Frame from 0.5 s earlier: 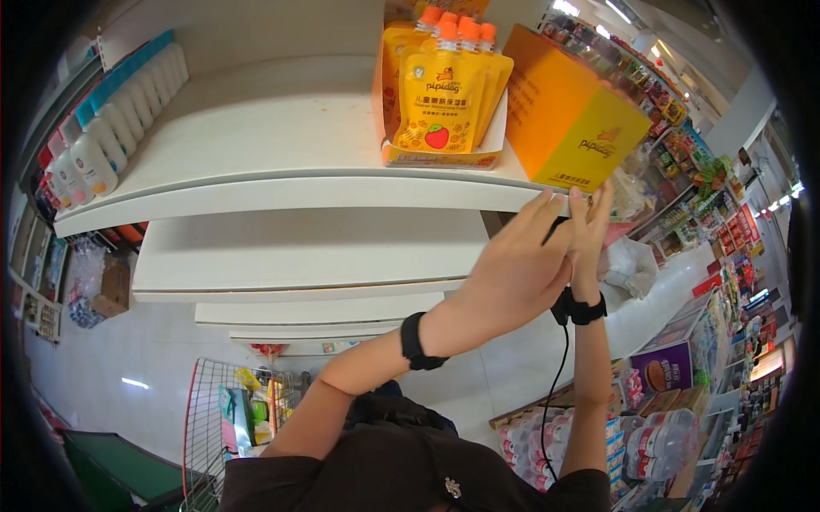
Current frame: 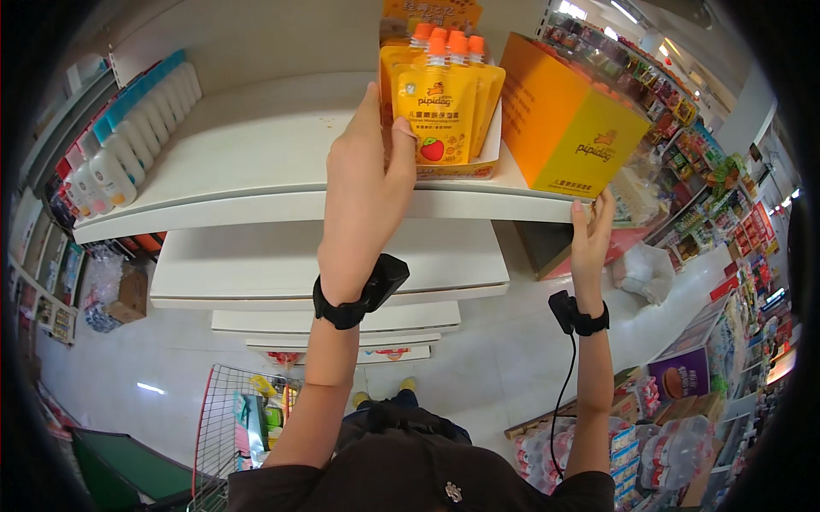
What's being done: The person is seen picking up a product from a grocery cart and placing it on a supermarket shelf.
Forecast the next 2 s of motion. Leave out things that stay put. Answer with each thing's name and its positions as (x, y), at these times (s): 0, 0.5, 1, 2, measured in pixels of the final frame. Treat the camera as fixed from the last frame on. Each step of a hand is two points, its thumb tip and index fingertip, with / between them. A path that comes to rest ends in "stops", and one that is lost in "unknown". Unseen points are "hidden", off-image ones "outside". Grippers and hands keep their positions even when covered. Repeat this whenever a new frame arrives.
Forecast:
orange display box of yellow pouches: (439, 113) (465, 112) (488, 123) (490, 121)
left hand: (403, 118)/(384, 89) (423, 131)/(427, 100) (482, 154)/(443, 94) (490, 88)/(453, 89)
right hand: (576, 203)/(597, 179) (586, 187)/(589, 171) (577, 189)/(585, 172) (580, 195)/(592, 175)

